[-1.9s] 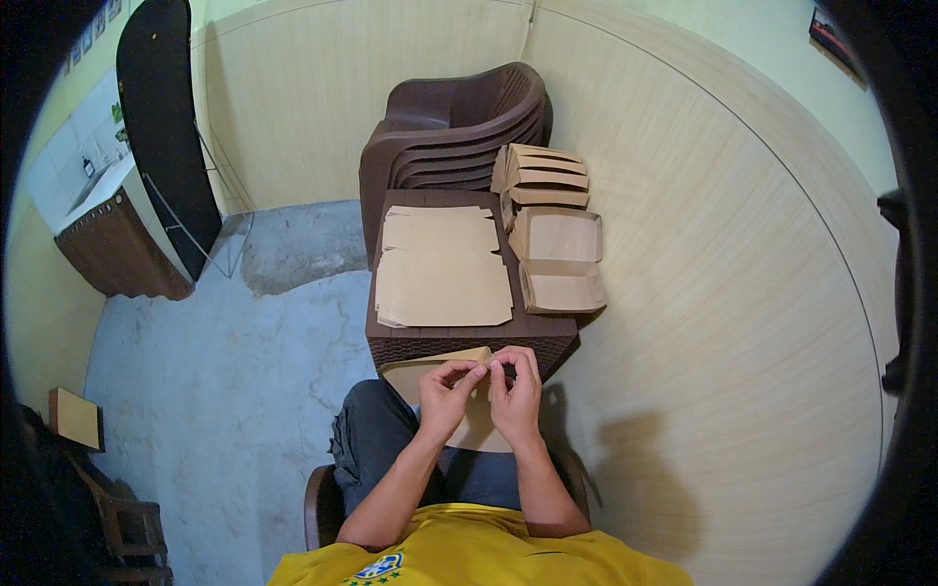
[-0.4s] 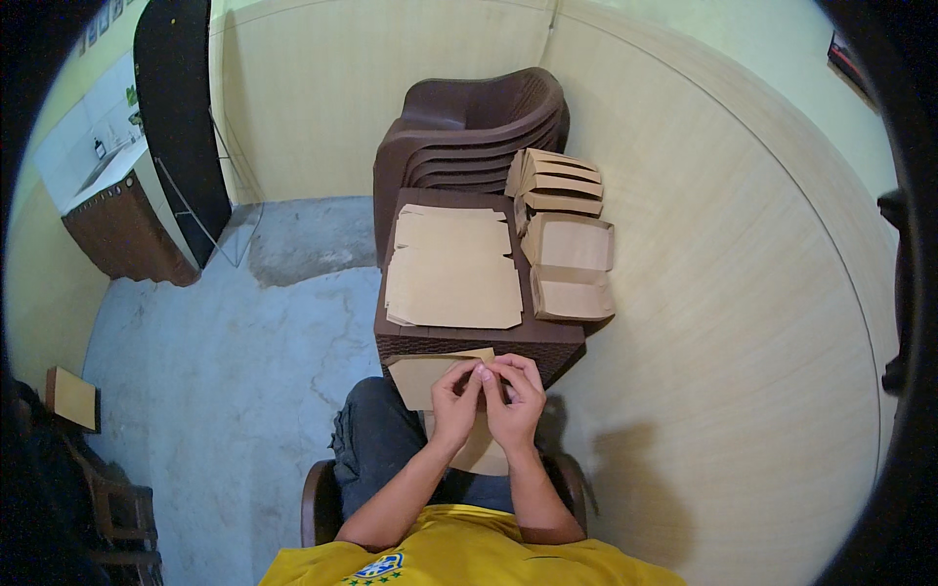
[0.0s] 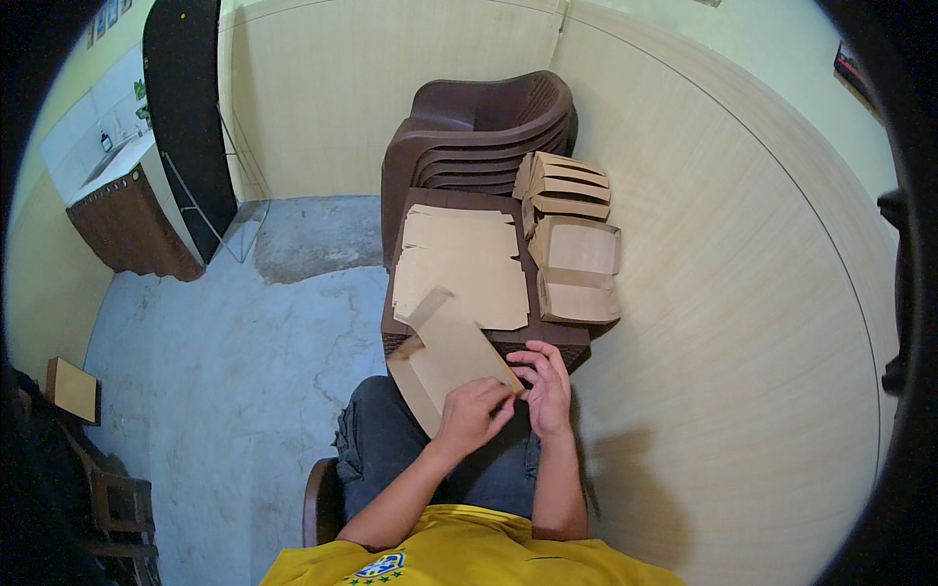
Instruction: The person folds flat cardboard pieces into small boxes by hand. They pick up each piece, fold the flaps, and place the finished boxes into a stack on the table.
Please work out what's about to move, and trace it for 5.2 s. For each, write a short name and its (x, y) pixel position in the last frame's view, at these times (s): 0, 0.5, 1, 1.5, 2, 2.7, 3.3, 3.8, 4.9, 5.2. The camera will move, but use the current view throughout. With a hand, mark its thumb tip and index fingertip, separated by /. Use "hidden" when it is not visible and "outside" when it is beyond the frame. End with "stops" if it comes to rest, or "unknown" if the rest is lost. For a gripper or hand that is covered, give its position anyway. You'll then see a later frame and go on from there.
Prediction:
brown cardboard clamshell box: (451, 363) (479, 363) (445, 376) (427, 368) (440, 348) (458, 306) (445, 303) (441, 304) (431, 317) (429, 325)
left hand: (511, 401)/(512, 392) (525, 436)/(522, 417) (509, 351)/(502, 320) (514, 397)/(518, 377) (514, 409)/(521, 391) (475, 367)/(466, 365) (471, 370)/(471, 363) (473, 375)/(475, 365) (480, 370)/(481, 363) (477, 369)/(485, 363)
right hand: (535, 358)/(531, 342) (541, 350)/(546, 332) (519, 364)/(520, 356) (521, 363)/(511, 357) (527, 367)/(510, 367) (485, 375)/(491, 357) (480, 372)/(493, 354) (478, 371)/(487, 354) (487, 371)/(493, 365) (489, 371)/(493, 366)

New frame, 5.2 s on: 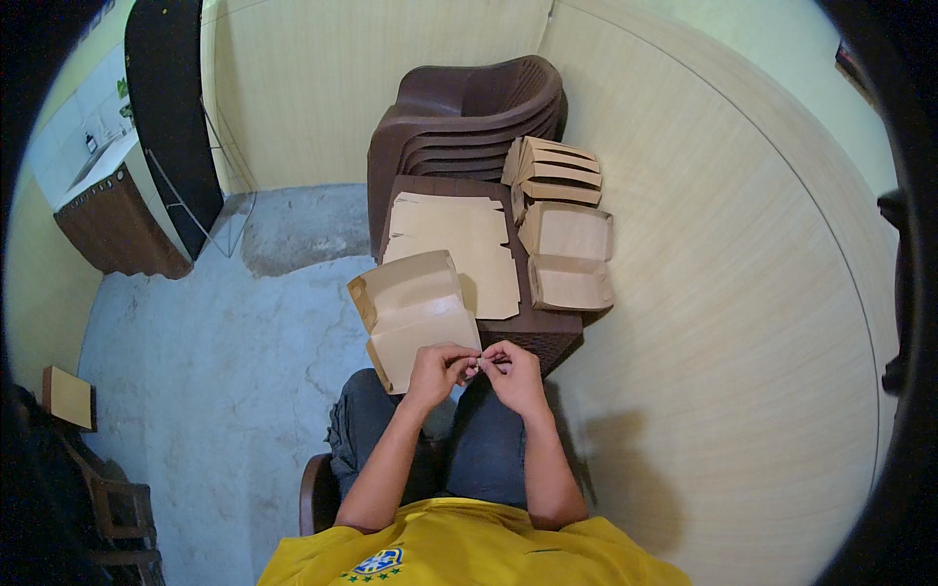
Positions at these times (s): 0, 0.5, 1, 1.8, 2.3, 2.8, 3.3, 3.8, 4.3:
brown cardboard clamshell box: (418, 315) (413, 316) (418, 326) (407, 362) (412, 389) (423, 391) (465, 385) (469, 380) (496, 366)
left hand: (468, 359)/(476, 353) (470, 356)/(473, 352) (476, 357)/(479, 352) (474, 356)/(456, 353) (474, 357)/(452, 366) (463, 353)/(460, 338) (460, 341)/(455, 330) (467, 353)/(468, 335) (467, 363)/(468, 352)
right hand: (481, 361)/(484, 355) (481, 359)/(492, 343) (488, 355)/(503, 348) (483, 359)/(486, 352) (481, 354)/(485, 350) (482, 354)/(486, 346) (472, 359)/(478, 351) stops

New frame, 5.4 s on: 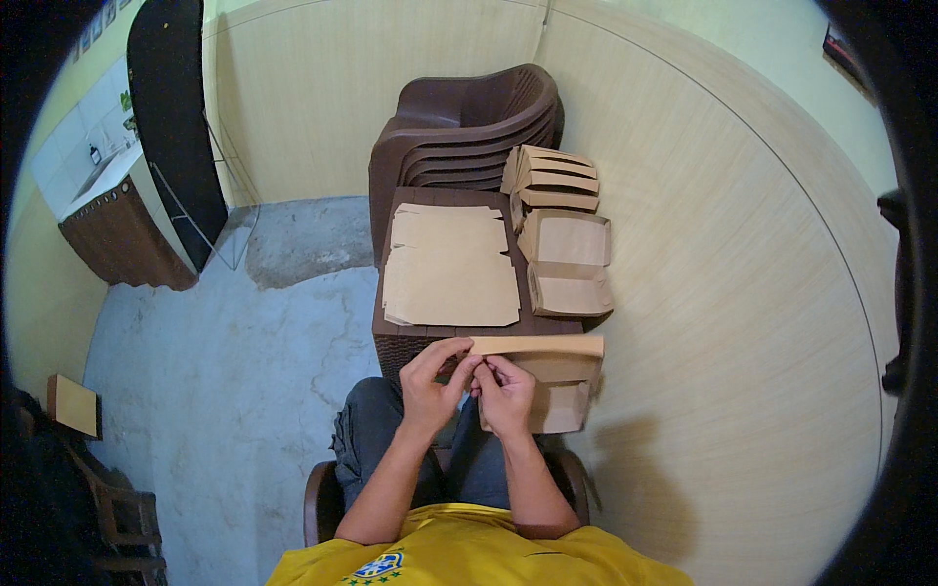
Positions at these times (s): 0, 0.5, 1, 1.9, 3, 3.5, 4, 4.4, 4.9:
brown cardboard clamshell box: (539, 378) (526, 385) (513, 375) (485, 367) (476, 387) (471, 372) (476, 366) (501, 375) (542, 289)
left hand: (473, 359)/(466, 337) (462, 363)/(449, 342) (476, 377)/(466, 361) (482, 360)/(474, 330) (483, 371)/(483, 349) (483, 373)/(477, 334) (483, 378)/(479, 330) (496, 395)/(488, 336) (481, 276)/(483, 252)
right hand: (475, 362)/(469, 357) (472, 365)/(478, 354) (486, 366)/(490, 359) (489, 361)/(493, 345) (499, 356)/(499, 356) (491, 360)/(483, 359) (483, 359)/(482, 360) (505, 350)/(505, 347) (535, 377)/(543, 348)

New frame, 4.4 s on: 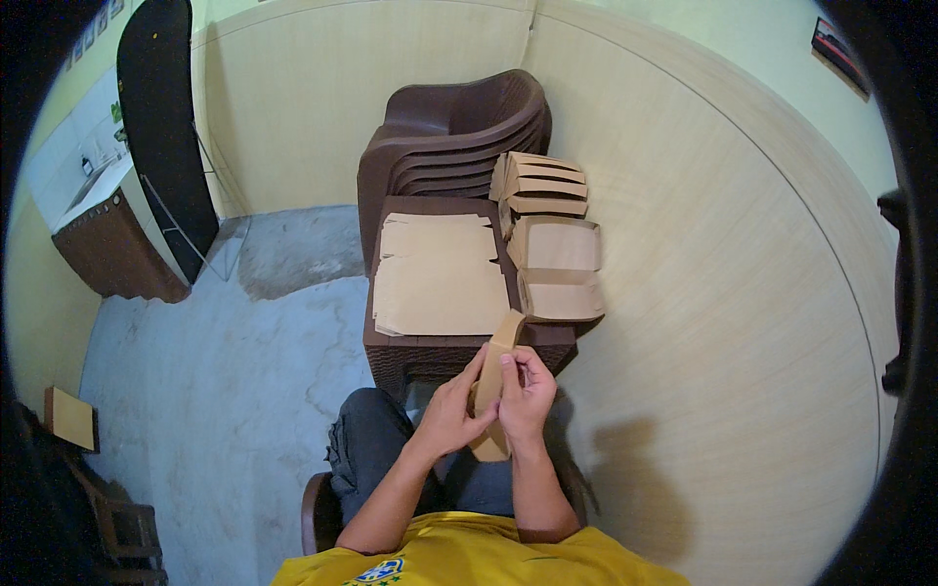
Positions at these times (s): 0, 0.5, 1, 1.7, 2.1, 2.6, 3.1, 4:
brown cardboard clamshell box: (494, 384) (533, 296) (559, 266) stops
left hand: (489, 403)/(479, 345) (471, 285)/(473, 261) (525, 247)/(519, 233) (508, 265)/(493, 253) (427, 345)/(400, 284) (415, 335)/(375, 293) (407, 326)/(397, 303) (414, 329)/(411, 310)
right hand: (497, 359)/(497, 356) (528, 384)/(535, 355) (554, 326)/(549, 314) (552, 331)/(555, 320) (504, 329)/(511, 301) (446, 333)/(438, 300) (450, 324)/(453, 303) (450, 326)/(450, 315)

